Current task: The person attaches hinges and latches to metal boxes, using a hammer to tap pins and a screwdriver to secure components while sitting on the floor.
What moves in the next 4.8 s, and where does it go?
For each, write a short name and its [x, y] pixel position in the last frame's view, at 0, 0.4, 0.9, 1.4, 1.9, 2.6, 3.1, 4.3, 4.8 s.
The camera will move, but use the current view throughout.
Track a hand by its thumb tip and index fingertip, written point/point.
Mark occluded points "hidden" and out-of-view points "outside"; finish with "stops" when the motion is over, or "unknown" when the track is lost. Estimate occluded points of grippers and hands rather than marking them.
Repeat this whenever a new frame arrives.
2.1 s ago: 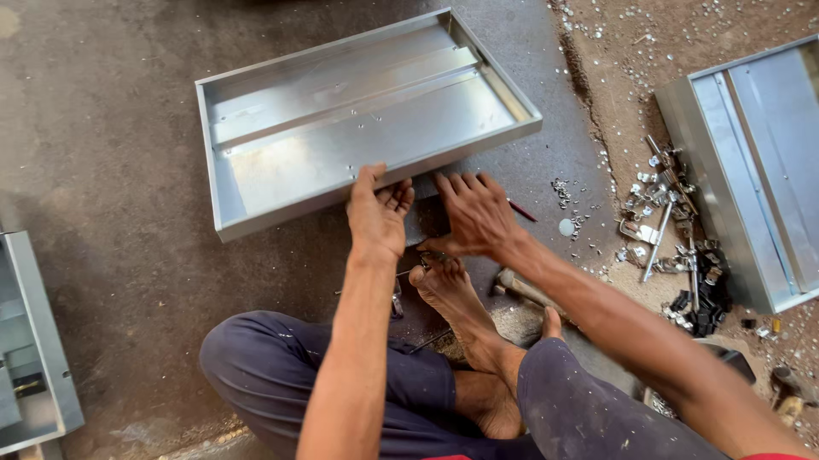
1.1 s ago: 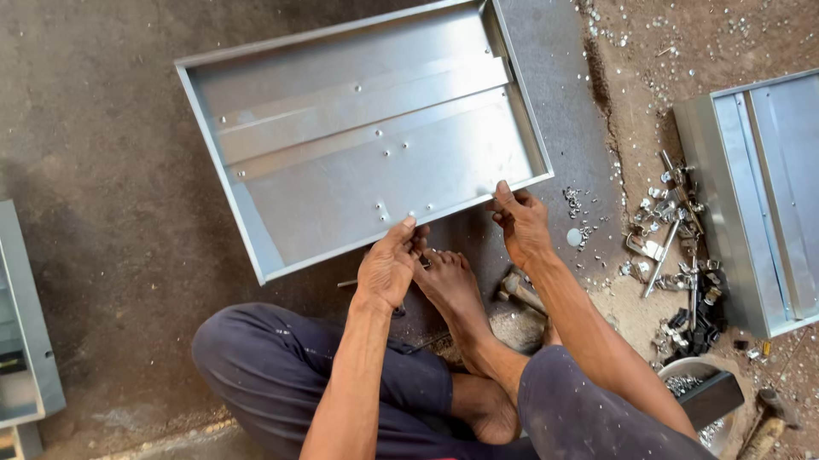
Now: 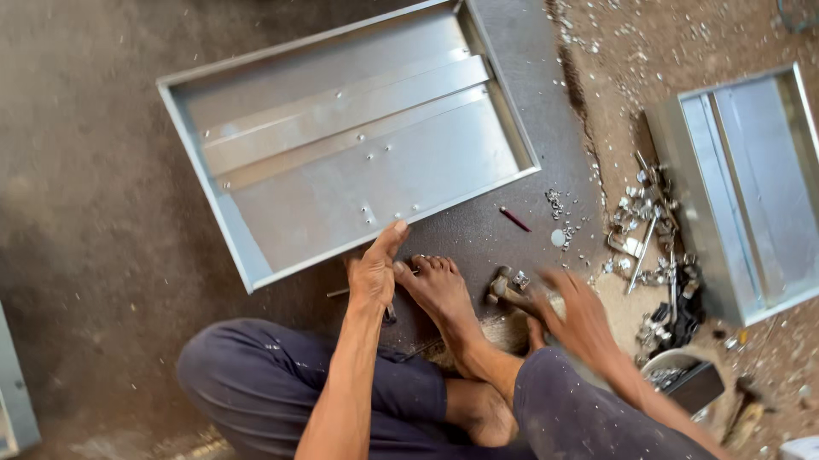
shallow sheet-metal door panel: [351, 141] [344, 143] [346, 148] [348, 150] [349, 153] [388, 127] [390, 129] [401, 114] [410, 79]
wooden-handled hammer: [522, 300] [531, 293] [469, 239] [673, 265] [460, 238] [492, 189] [518, 216] [646, 222] [536, 256]
left hand: [400, 224]/[387, 209] [400, 225]/[382, 211] [398, 232]/[383, 217] [404, 235]/[365, 212] [401, 235]/[361, 215] [413, 215]/[383, 199] [407, 218]/[368, 194] [403, 207]/[387, 200] [446, 222]/[444, 231]
right hand: [537, 298]/[544, 275] [561, 337]/[561, 328] [505, 289]/[500, 294] [409, 287]/[406, 272] [481, 275]/[504, 303] [504, 245]/[500, 250] [481, 259]/[485, 258] [459, 286]/[457, 276] [539, 307]/[544, 307]

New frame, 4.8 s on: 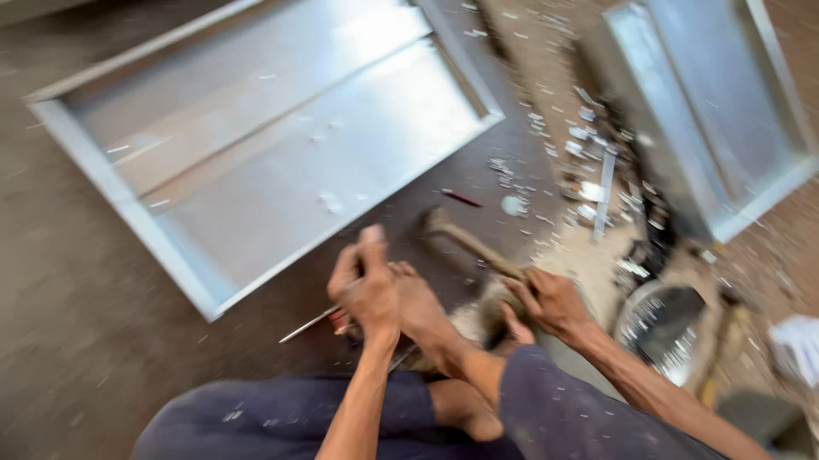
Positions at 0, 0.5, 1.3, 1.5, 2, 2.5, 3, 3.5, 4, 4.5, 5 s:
shallow sheet-metal door panel: [275, 134] [275, 134] [275, 134] [275, 134] [275, 134] [275, 134] [276, 56] [264, 73] [364, 109] [370, 135] [335, 156]
wooden-handled hammer: [484, 252] [502, 260] stops
small metal latch catch: [484, 264] [484, 264] [458, 197] [453, 200] [456, 214] [436, 214] [313, 108] [254, 30] hidden hidden hidden
left hand: [388, 227]/[390, 235] [494, 225]/[515, 221] [459, 208]/[451, 198] [454, 213]/[450, 206] [447, 218]/[449, 212] [396, 192]/[390, 176] [245, 65]/outside [230, 24]/outside [330, 159]/[304, 131] [367, 214]/[364, 203] [382, 251]/[376, 234]
right hand: [512, 280]/[518, 277] [530, 186]/[537, 176] [474, 206]/[476, 199] [465, 211]/[467, 204] [472, 213]/[466, 205] [449, 214]/[439, 202] [346, 126]/[344, 105] [269, 43]/[267, 21] [387, 133]/[365, 132] [407, 190]/[414, 193] [440, 210]/[448, 196]

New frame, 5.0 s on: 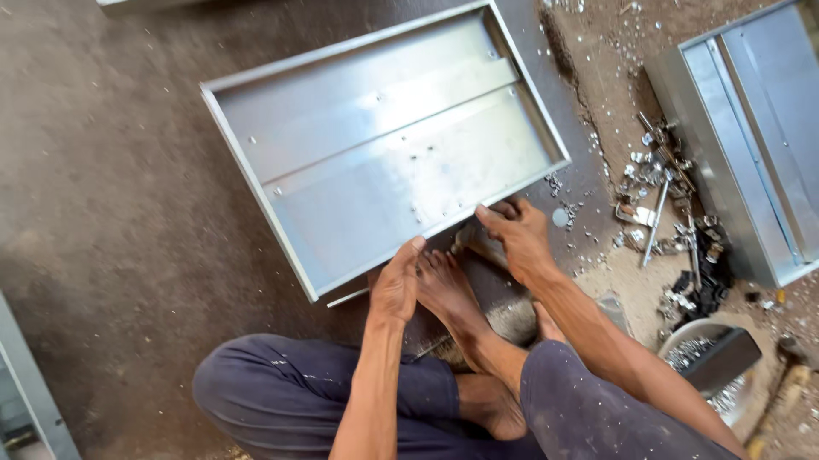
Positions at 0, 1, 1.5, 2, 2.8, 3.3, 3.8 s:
shallow sheet-metal door panel: [386, 147] [384, 138] [380, 137] [388, 143] [388, 113] [417, 138] [405, 133]
wooden-handled hammer: [489, 256] [477, 240] [512, 221] [459, 247] hidden hidden [532, 258]
rectangular metal block: hidden hidden hidden hidden [387, 214] [400, 246] [400, 246]
left hand: [418, 240]/[415, 226] [411, 241]/[409, 229] [406, 236]/[408, 226] [407, 235]/[403, 225] [339, 161]/[348, 163] [392, 252]/[400, 253] [329, 201]/[303, 219]
right hand: [479, 208]/[488, 197] [504, 281]/[499, 281] [507, 277]/[510, 268] [498, 284]/[509, 288] [372, 244]/[363, 194] [440, 226]/[431, 202] [553, 295]/[562, 283]

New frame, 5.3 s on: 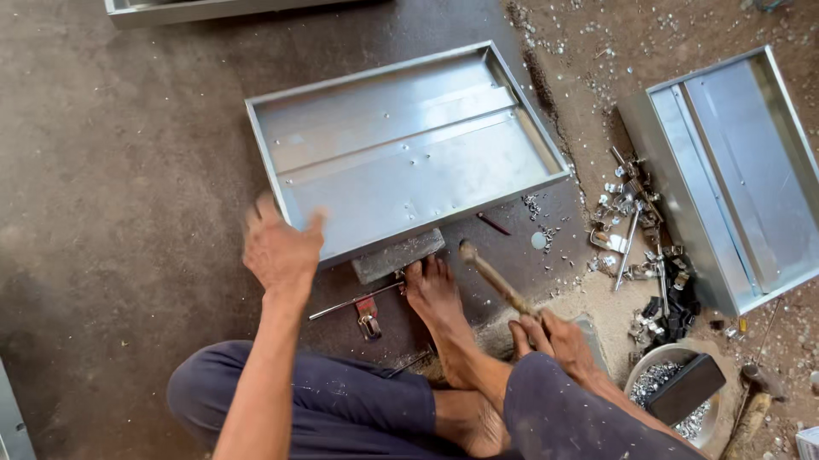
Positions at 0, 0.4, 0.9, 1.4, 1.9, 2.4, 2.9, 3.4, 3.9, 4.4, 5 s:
shallow sheet-metal door panel: [403, 151] [496, 74] [425, 147] [456, 163] [438, 192] stops
wooden-handled hammer: [502, 284] [502, 261] [533, 273] [569, 288] stops
sliding bolt rod with hasp: [365, 305] [365, 305] [365, 305] [362, 319] [345, 227] [449, 140] [405, 143] [407, 138] [394, 145] [380, 162] [375, 167]
small metal latch catch: hidden hidden [336, 152] [389, 179] [383, 215] stops
small metal bolt guide bracket: [401, 281] [401, 281] [401, 281] [425, 253] [452, 223] [481, 190] [422, 186] stops
left hand: [339, 221]/[288, 217] [349, 157]/[342, 136] [363, 280]/[369, 266] [364, 296]/[363, 279] [307, 236]/[301, 229] [482, 181]/[481, 175] [414, 176]/[420, 171] [419, 180]/[415, 172] [416, 179]/[416, 166] [413, 178]/[414, 172] [413, 180]/[414, 173]
right hand: [515, 325]/[518, 318] [496, 300]/[490, 263] [499, 240]/[466, 238] [514, 272]/[500, 277] [566, 196]/[569, 190] [565, 198]/[563, 190] [518, 162]/[521, 161] [425, 160]/[427, 162] [436, 142]/[431, 143] [427, 189]/[426, 183] [425, 184]/[428, 190]

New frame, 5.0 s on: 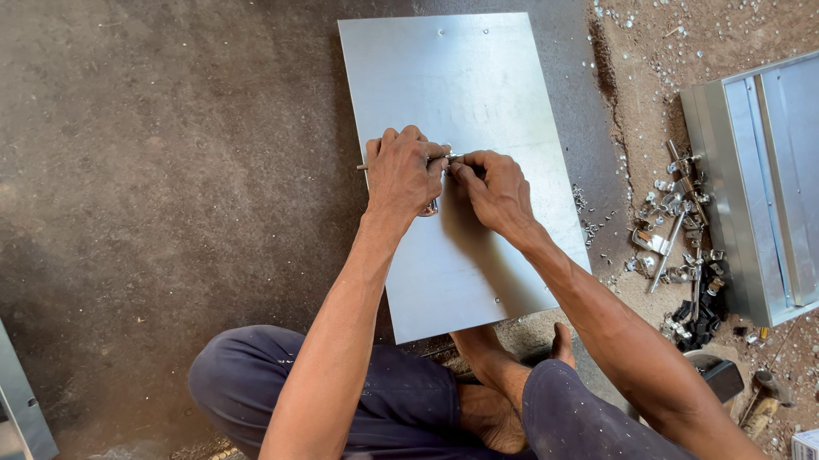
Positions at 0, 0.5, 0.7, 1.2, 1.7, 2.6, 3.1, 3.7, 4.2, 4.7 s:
shallow sheet-metal door panel: [462, 176] [462, 176] [459, 185] [741, 118] [453, 175] [388, 122] [385, 129] [364, 159] [379, 161] [379, 156]
wooden-handled hammer: [613, 306] [613, 306] [613, 306] [613, 306] [613, 306] [613, 306] [547, 245] [563, 262] [515, 185] [492, 205]
rectangular metal block: hidden hidden hidden [470, 316] [452, 265] [438, 222] hidden hidden hidden hidden
sliding bolt rod with hasp: [422, 161] [426, 171] [425, 180] [466, 226] [510, 275] [441, 194] [437, 246] [449, 254] [459, 262] [452, 261]
small metal latch catch: [406, 198] [406, 198] [399, 214] hidden hidden hidden hidden hidden hidden hidden
left hand: [443, 161]/[445, 152] [409, 184]/[379, 148] [413, 222]/[393, 184] [738, 313]/outside [465, 335]/[475, 317] [341, 156]/[377, 124] [360, 196]/[379, 179] [383, 209]/[401, 197] [383, 207]/[403, 196] [386, 202]/[407, 192]
right hand: [457, 166]/[457, 172] [456, 170]/[458, 157] [457, 171]/[453, 156] [649, 184]/[630, 153] [528, 207]/[492, 200] [417, 234]/[441, 185] [510, 242]/[529, 207] [598, 323]/[588, 299] [532, 248]/[532, 262] [528, 257]/[535, 266]

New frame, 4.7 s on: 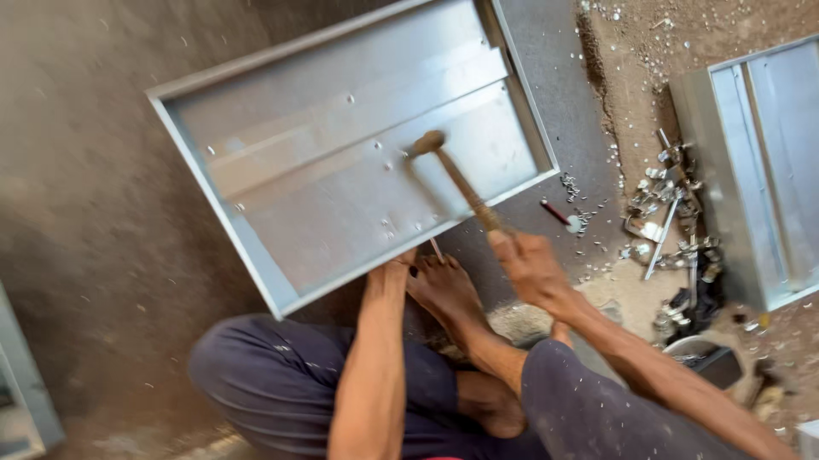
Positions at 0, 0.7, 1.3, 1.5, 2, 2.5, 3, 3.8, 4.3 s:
shallow sheet-metal door panel: [363, 153] [416, 151] [409, 134] [407, 131] [392, 140] [409, 125] [415, 122] [423, 128] [437, 70]
wooden-handled hammer: [463, 189] [548, 134] [542, 132] [548, 123] [516, 131] [467, 167] [462, 162] [508, 238] [491, 235]
sliding bolt rod with hasp: [436, 250] [469, 257] [456, 244] [456, 242] [450, 244] [462, 236] [462, 236] [462, 236] [448, 139]
left hand: [370, 195]/[389, 185] [402, 210]/[422, 203] [390, 202]/[412, 189] [386, 201]/[413, 186] [441, 265]/[449, 227] [403, 206]/[447, 170] [406, 218]/[449, 170] [406, 222]/[447, 173] [374, 81]/[388, 57]
right hand: [504, 239]/[513, 250] [521, 220]/[539, 205] [510, 216]/[535, 208] [512, 212]/[537, 203] [506, 218]/[526, 204] [508, 235]/[508, 243] [519, 225]/[522, 241] [546, 301]/[541, 292] [552, 232]/[579, 192]

